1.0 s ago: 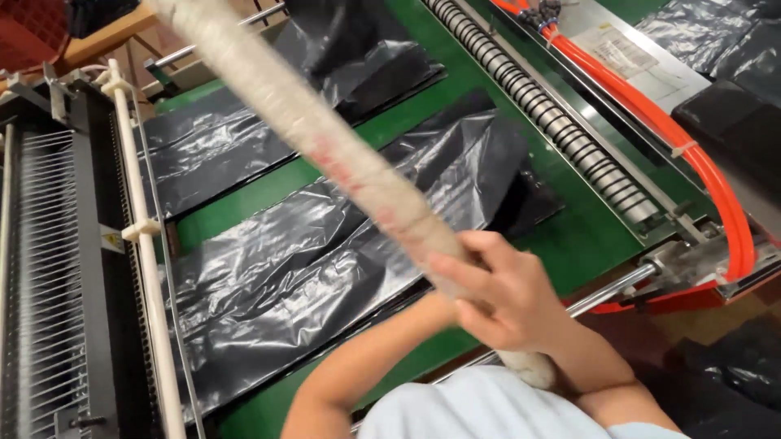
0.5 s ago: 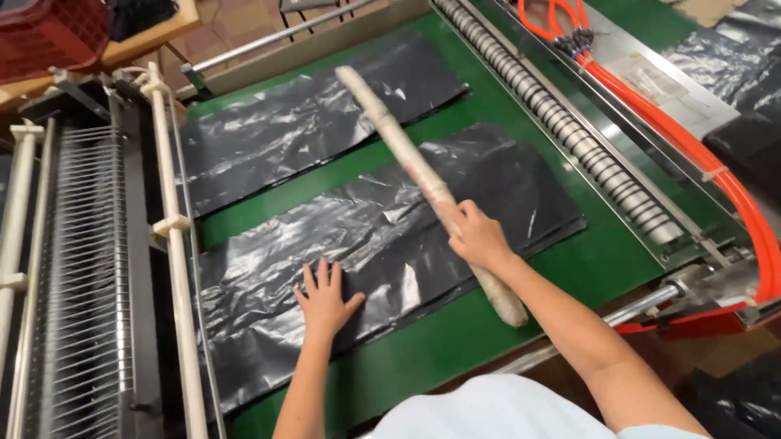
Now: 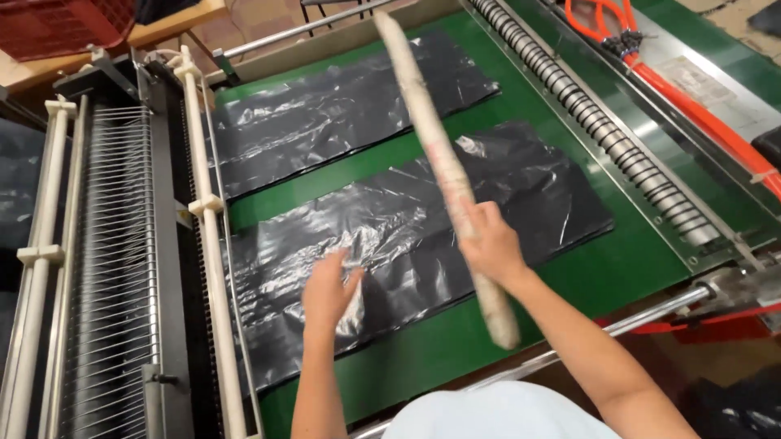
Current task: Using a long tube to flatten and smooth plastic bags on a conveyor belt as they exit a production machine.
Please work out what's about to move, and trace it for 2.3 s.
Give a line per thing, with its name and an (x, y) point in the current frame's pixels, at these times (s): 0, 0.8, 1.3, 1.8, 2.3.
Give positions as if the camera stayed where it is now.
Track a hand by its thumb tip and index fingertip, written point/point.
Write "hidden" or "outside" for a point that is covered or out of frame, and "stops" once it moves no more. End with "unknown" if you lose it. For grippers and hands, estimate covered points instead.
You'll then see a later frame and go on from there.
long whitish wrapped tube: (444, 168) (488, 173) (466, 160) (291, 257) (416, 207)
left hand: (362, 272)/(347, 251) (388, 287)/(370, 269) (354, 277)/(343, 269) (298, 278)/(278, 264) (352, 268)/(332, 255)
right hand: (467, 239)/(462, 202) (496, 221)/(495, 194) (482, 224)/(478, 189) (397, 320)/(366, 294) (442, 248)/(433, 224)

